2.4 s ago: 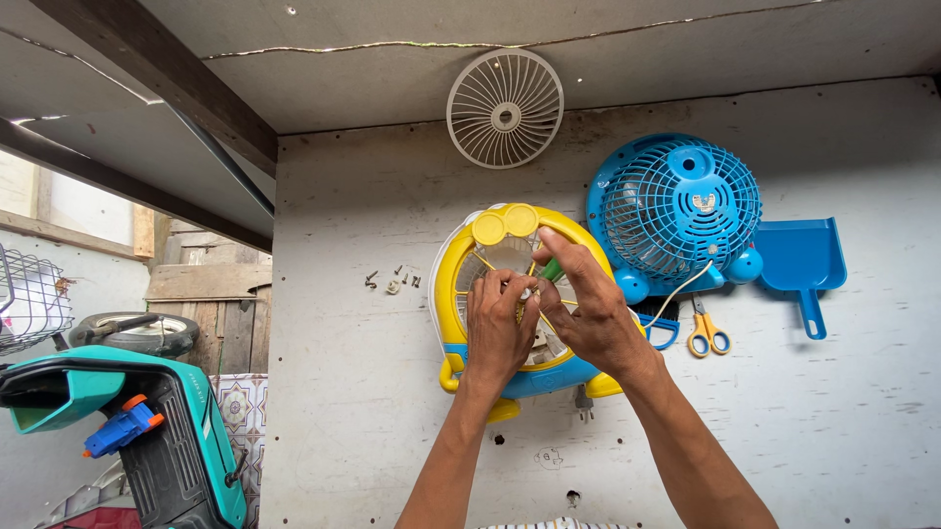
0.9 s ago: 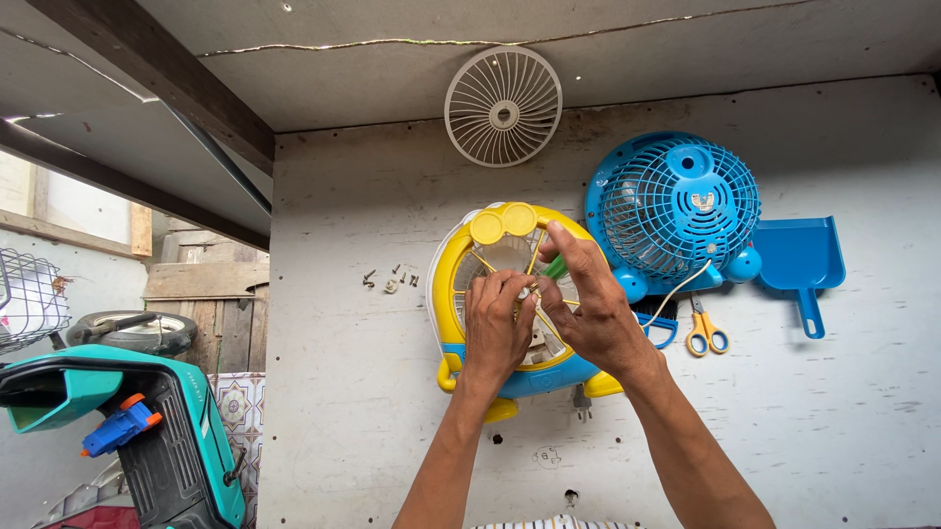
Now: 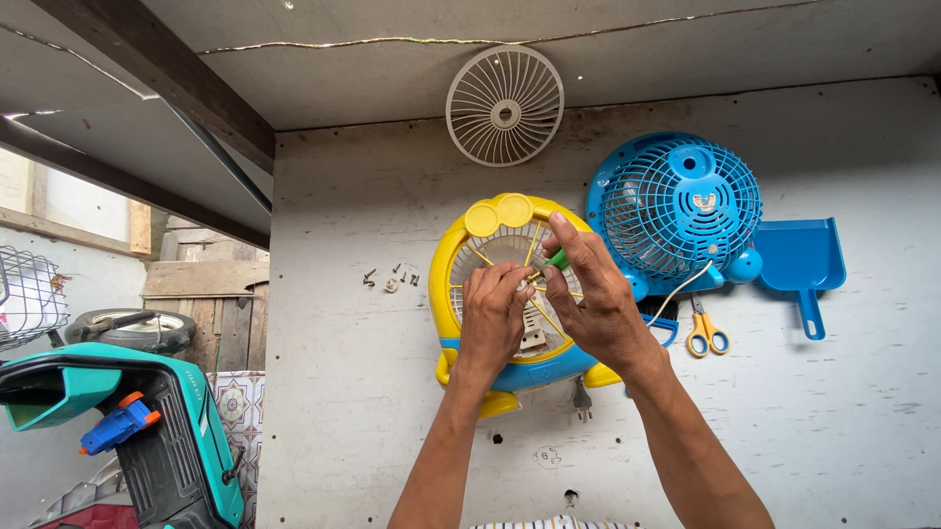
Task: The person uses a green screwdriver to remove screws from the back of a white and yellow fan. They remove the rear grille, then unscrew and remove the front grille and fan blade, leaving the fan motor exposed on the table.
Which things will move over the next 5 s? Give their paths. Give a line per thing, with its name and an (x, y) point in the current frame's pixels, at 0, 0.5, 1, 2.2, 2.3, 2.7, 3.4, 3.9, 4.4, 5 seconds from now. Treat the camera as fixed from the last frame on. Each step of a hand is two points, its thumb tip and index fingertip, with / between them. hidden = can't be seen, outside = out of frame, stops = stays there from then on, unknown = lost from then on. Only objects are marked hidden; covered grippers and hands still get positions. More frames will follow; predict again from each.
green screwdriver: (556, 260) (550, 257) (550, 255) (561, 259) (563, 256) (559, 255) (579, 236) (578, 183) (565, 123) (531, 118)
left hand: (532, 287)/(530, 270) (534, 289)/(531, 268) (533, 293)/(531, 271) (534, 288)/(534, 273) (533, 287)/(531, 274) (536, 283)/(534, 269) (530, 264)/(525, 256) (515, 205)/(518, 189) (503, 149)/(506, 132) (497, 157)/(501, 147)
right hand: (545, 277)/(555, 217) (540, 272)/(546, 213) (540, 269)/(546, 212) (544, 273)/(556, 218) (547, 270)/(566, 212) (544, 272)/(557, 218) (569, 243)/(603, 185) (571, 187)/(616, 129) (558, 126)/(581, 96) (527, 120)/(533, 111)

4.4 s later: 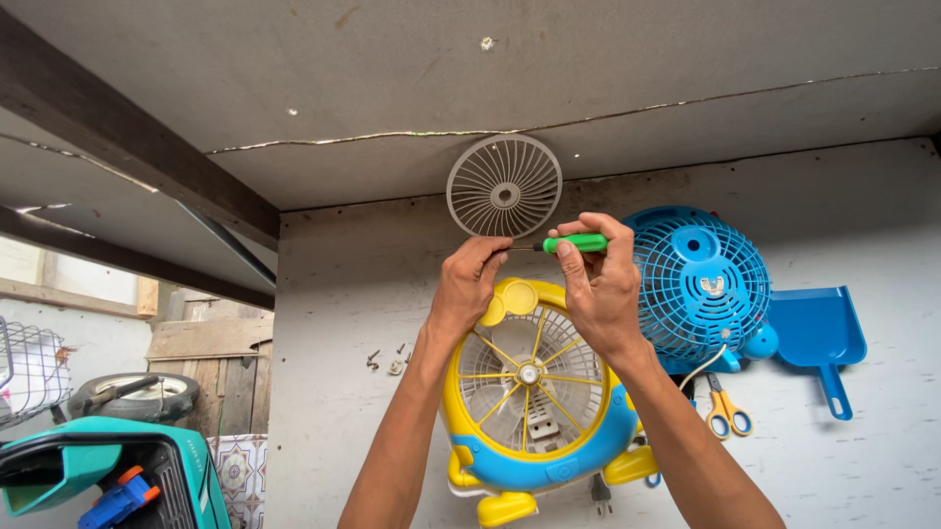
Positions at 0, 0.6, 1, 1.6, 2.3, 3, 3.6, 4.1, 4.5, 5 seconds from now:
green screwdriver: (566, 244) (532, 220) (528, 223) (542, 236) (565, 353) (538, 413) (511, 393) stops
left hand: (505, 256)/(508, 240) (500, 246)/(503, 235) (504, 249)/(504, 237) (496, 254)/(497, 244) (505, 362)/(504, 345) (518, 400)/(513, 380) stops
right hand: (560, 247)/(581, 219) (529, 223)/(534, 212) (522, 228)/(525, 219) (539, 241)/(547, 223) (560, 355)/(579, 326) (523, 419)/(524, 392) (499, 399)/(497, 369) (506, 397)/(513, 375) stops

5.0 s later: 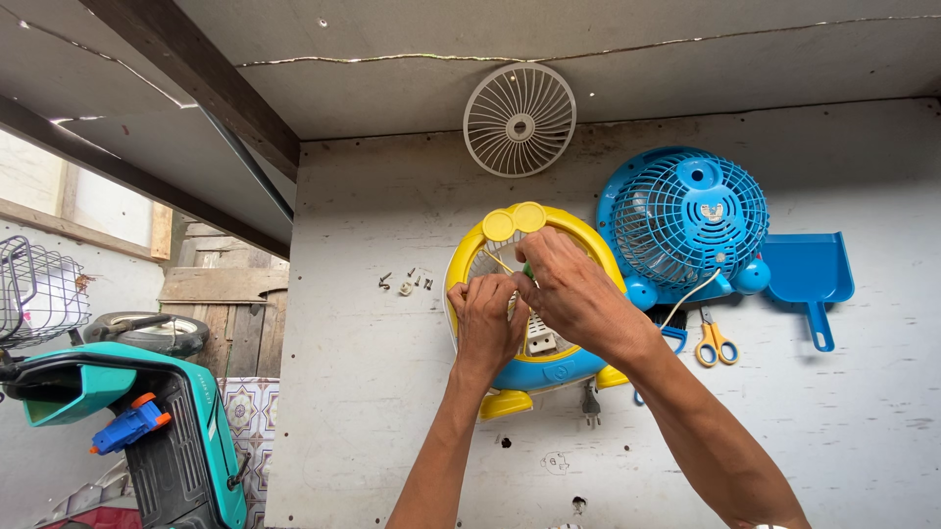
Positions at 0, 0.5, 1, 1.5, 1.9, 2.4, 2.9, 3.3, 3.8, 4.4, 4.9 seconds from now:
right hand: (516, 282)/(526, 261) (520, 294)/(518, 265) (520, 288)/(515, 261) (520, 292)/(512, 257) (524, 288)/(515, 250) (521, 289)/(509, 251) (524, 289)/(507, 242) (526, 289)/(506, 244) (530, 275)/(517, 236) (533, 275)/(521, 229) (532, 275)/(526, 229)

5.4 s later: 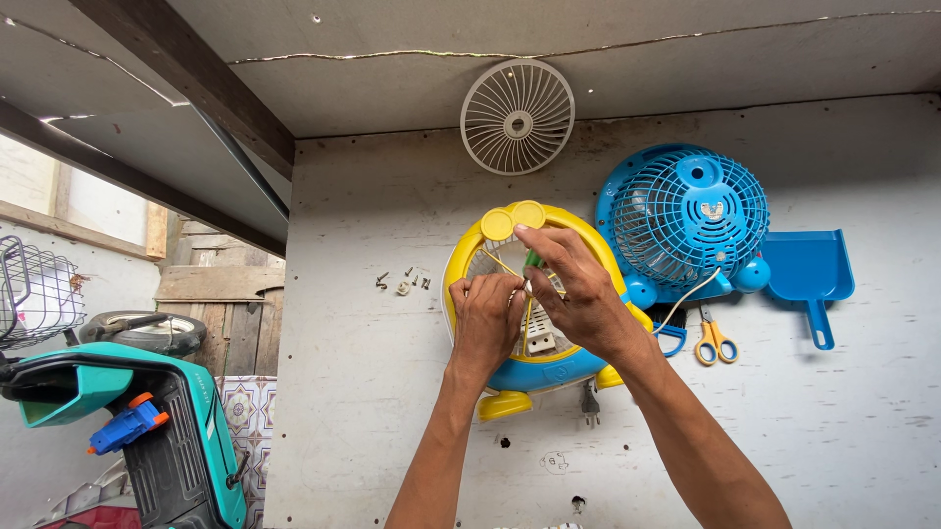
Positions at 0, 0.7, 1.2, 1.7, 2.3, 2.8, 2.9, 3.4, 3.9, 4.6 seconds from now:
green screwdriver: (532, 259) (538, 260) (539, 263) (547, 249) (564, 165) (552, 121) (548, 119) (536, 136) (536, 140) (588, 166)
left hand: (524, 294)/(521, 286) (520, 296)/(522, 284) (522, 291)/(520, 285) (519, 284)/(513, 275) (518, 204)/(519, 191) (514, 162)/(518, 149) (513, 161)/(517, 150) (508, 176)/(512, 165) (506, 173)/(511, 165) (495, 225)/(492, 209)
right hand: (529, 276)/(519, 230) (531, 275)/(523, 225) (537, 274)/(523, 225) (543, 257)/(542, 209) (562, 175)/(573, 118) (546, 134)/(554, 87) (544, 130)/(549, 92) (530, 145)/(531, 129) (531, 149)/(532, 135) (580, 168)/(602, 138)

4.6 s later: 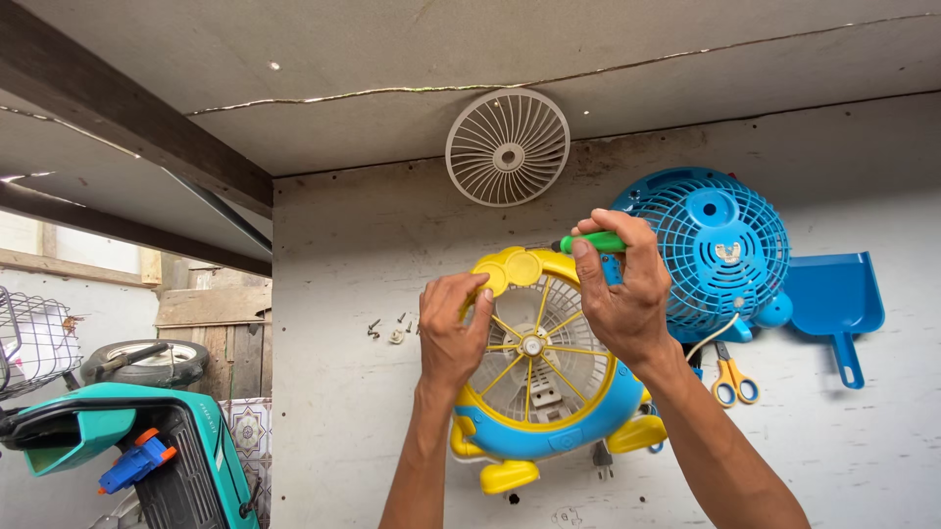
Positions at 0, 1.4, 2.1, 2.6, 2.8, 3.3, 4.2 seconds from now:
green screwdriver: (585, 244) (585, 360) (584, 356) (582, 325) (586, 304) (560, 211) (529, 189)
small white hub cap: (532, 345) (529, 347) (517, 338) (508, 302) (507, 287) (502, 216) hidden
left hand: (487, 294)/(483, 277) (534, 366)/(528, 343) (523, 356)/(517, 333) (512, 319)/(506, 295) (516, 300)/(510, 276) (508, 227)/(504, 206) (504, 217)/(503, 200)
right hand: (577, 243)/(600, 215) (575, 354)/(598, 324) (558, 360)/(599, 331) (561, 326)/(615, 299) (566, 304)/(630, 270) (544, 221)/(574, 179) (524, 198)/(526, 186)

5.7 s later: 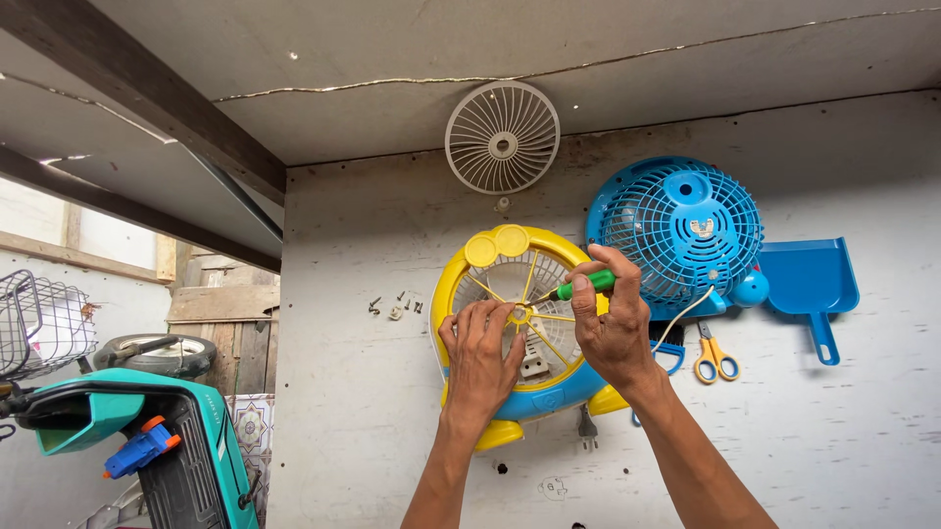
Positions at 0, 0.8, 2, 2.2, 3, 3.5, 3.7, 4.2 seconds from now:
green screwdriver: (581, 285) (595, 296) (608, 243) (612, 233) (617, 134) (608, 92) (595, 95) (582, 107)
yellow and blue fan front cover: (522, 323) (517, 313) (509, 279) (504, 262) (496, 155) (496, 114) (495, 117) (498, 126)
left hand: (522, 339)/(512, 303) (513, 335)/(504, 296) (504, 310)/(501, 274) (472, 285)/(460, 258) (405, 172)/(373, 144) (408, 127)/(382, 99) (413, 129)/(393, 105) (431, 134)/(407, 113)
right hand: (578, 281)/(595, 249) (603, 289)/(622, 258) (575, 250)/(595, 236) (576, 236)/(596, 220) (582, 123)/(610, 99) (576, 81)/(600, 63) (565, 85)/(588, 68) (562, 99)/(579, 84)

